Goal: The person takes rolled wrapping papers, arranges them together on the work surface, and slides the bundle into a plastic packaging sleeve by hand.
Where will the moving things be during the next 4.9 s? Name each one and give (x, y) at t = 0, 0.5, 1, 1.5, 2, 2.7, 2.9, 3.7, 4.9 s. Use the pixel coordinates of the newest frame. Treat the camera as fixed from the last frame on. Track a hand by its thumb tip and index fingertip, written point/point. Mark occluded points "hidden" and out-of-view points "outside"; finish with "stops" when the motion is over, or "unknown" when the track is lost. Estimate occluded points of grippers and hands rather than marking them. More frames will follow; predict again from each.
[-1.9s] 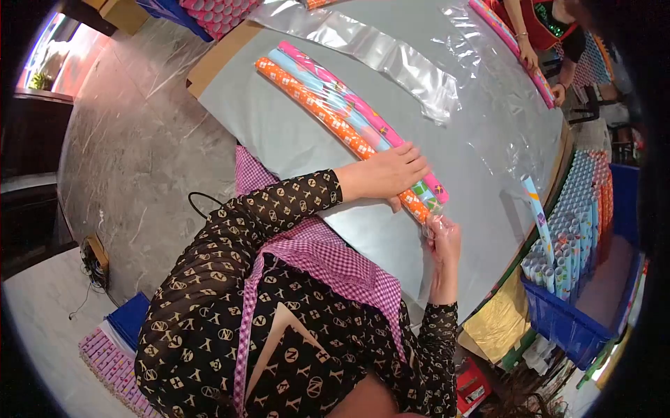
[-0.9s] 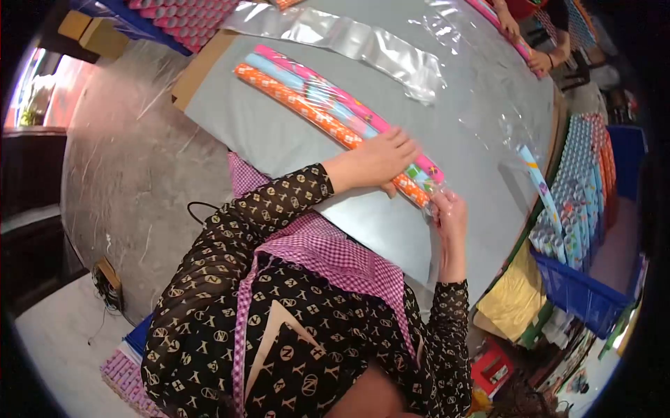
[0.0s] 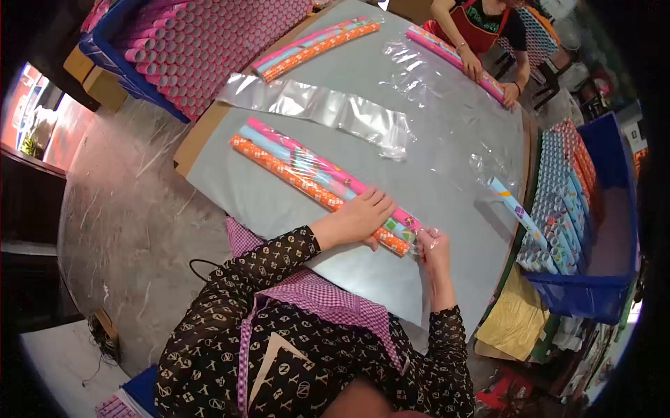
three wrapping paper rolls in clear sleeve: (328, 180) (323, 179) (326, 185) (335, 192) (328, 187) (327, 187) (328, 189) (322, 223) (355, 185)
left hand: (372, 247)/(393, 204) (370, 248)/(391, 205) (369, 247)/(389, 209) (370, 247)/(393, 208) (347, 188)/(346, 149) (233, 113)/(241, 118) (238, 108)/(243, 114) (238, 118)/(244, 134) (209, 118)/(228, 113)
right hand: (418, 230)/(418, 235) (416, 228)/(416, 233) (419, 233)/(417, 240) (414, 259)/(440, 227) (414, 244)/(418, 235) (429, 254)/(427, 244) (428, 260)/(428, 257) (420, 294)/(416, 299) (490, 242)/(480, 246)

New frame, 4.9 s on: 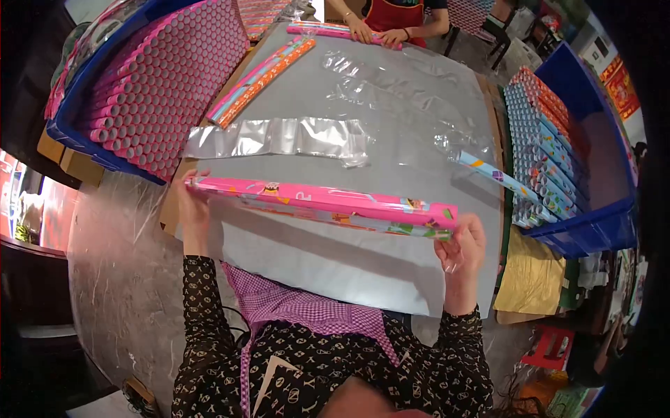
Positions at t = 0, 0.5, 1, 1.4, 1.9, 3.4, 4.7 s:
three wrapping paper rolls in clear sleeve: (316, 205) (327, 215) (317, 182) (309, 180) (279, 217) (300, 194) (278, 214)
left hand: (177, 178)/(194, 168) (189, 183)/(201, 172) (177, 190)/(187, 158) (181, 193)/(176, 160) (139, 175)/(156, 152) (169, 188)/(183, 177) (119, 198)/(136, 196)
right hand: (463, 219)/(455, 226) (473, 268)/(470, 260) (460, 208)/(466, 206) (458, 191)/(453, 181) (425, 223)/(428, 216) (430, 198)/(433, 192) (420, 209)/(424, 201)

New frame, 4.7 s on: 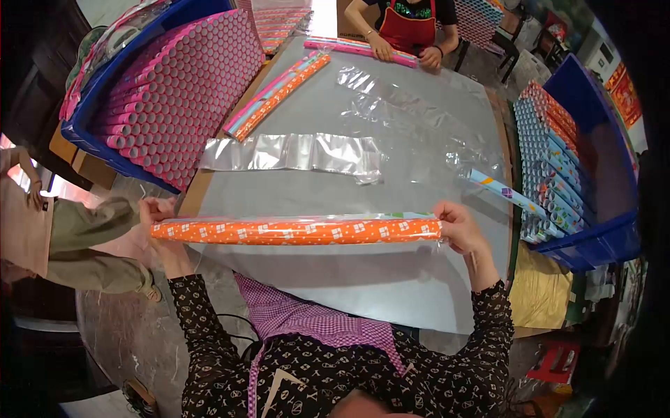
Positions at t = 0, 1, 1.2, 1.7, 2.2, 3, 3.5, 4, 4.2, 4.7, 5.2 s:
three wrapping paper rolls in clear sleeve: (294, 229) (307, 203) (312, 214) (310, 223) (302, 224) (310, 228) (303, 228) stops
left hand: (135, 205)/(153, 205) (189, 213)/(196, 206) (209, 214)/(215, 213) (224, 215)/(219, 213) (324, 246)/(311, 208) (345, 253)/(340, 208) (343, 252)/(336, 209) (343, 258)/(335, 212) stops
right hand: (430, 226)/(435, 219) (419, 179)/(416, 181) (414, 191)/(414, 194) (404, 211)/(406, 212) (403, 209)/(407, 212) (430, 220)/(432, 212) (399, 243)/(400, 243) (402, 242)/(406, 251) (402, 242)/(406, 249) (400, 247)/(402, 250) (398, 247)/(403, 257)

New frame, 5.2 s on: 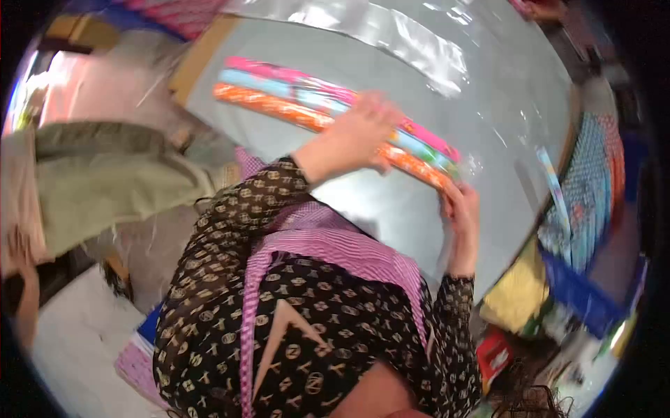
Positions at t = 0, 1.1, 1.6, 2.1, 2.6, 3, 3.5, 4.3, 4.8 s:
three wrapping paper rolls in clear sleeve: (341, 113) (342, 110) (337, 107) (351, 118) (354, 117) (370, 129) (381, 132) (365, 129) (337, 103)
left hand: (385, 171)/(398, 114) (385, 168)/(397, 113) (384, 163)/(394, 108) (316, 112)/(312, 67) (315, 109)/(310, 66) (407, 90)/(431, 45) (511, 266)/(540, 264) (497, 229)/(515, 218) (201, 60)/(200, 55)
right hand: (447, 182)/(446, 196) (454, 185)/(463, 153) (449, 186)/(455, 154) (441, 186)/(454, 158) (440, 186)/(453, 157) (446, 188)/(455, 161) (434, 188)/(431, 176) (438, 188)/(435, 174) (440, 180)/(446, 150)

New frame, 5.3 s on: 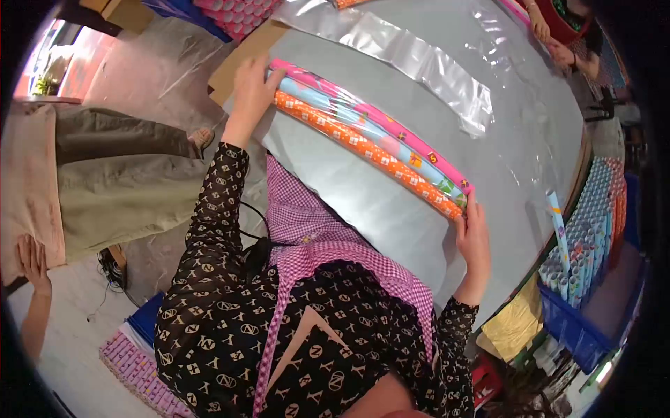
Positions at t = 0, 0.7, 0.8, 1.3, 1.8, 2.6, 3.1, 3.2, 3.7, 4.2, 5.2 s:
three wrapping paper rolls in clear sleeve: (374, 132) (387, 143) (389, 143) (379, 140) (370, 132) (366, 131) (373, 137) (377, 140) (383, 144) (383, 146) (375, 143)
left hand: (285, 73)/(274, 61) (382, 147)/(394, 111) (382, 147)/(393, 111) (381, 145)/(392, 110) (380, 147)/(388, 111) (383, 150)/(388, 113) (382, 146)/(387, 113) (382, 145)/(388, 113) (380, 143)/(389, 113) (378, 142)/(389, 113) (276, 58)/(273, 65)
right hand: (461, 218)/(472, 188) (473, 216)/(480, 207) (470, 215)/(475, 212) (464, 206)/(464, 208) (463, 203)/(461, 205) (471, 195)/(469, 201) (467, 203)/(467, 200) (466, 214)/(469, 206) (467, 217)/(468, 211) (464, 222)/(462, 219) (458, 214)/(464, 222)

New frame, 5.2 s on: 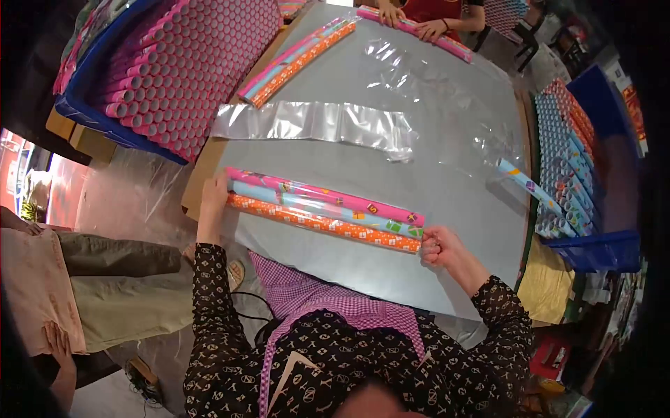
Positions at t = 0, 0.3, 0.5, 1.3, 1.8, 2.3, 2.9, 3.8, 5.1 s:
three wrapping paper rolls in clear sleeve: (322, 209) (322, 205) (318, 193) (366, 216) (336, 220) (343, 206) (335, 184) (326, 177) (337, 178)
left hand: (224, 171)/(225, 176) (206, 166)/(221, 168) (171, 164)/(190, 157) (214, 194)/(226, 196) (152, 163)/(174, 175) (169, 155)/(201, 151) (191, 185)/(199, 176) (160, 192)/(185, 187) (195, 191)/(213, 192)
right hand: (422, 231)/(430, 235) (426, 228)/(434, 233) (441, 217)/(445, 225) (502, 210)/(501, 215) (477, 245)/(478, 248) (469, 214)/(472, 219) (452, 177)/(456, 182) (442, 148)/(438, 148) (454, 141)/(452, 147)

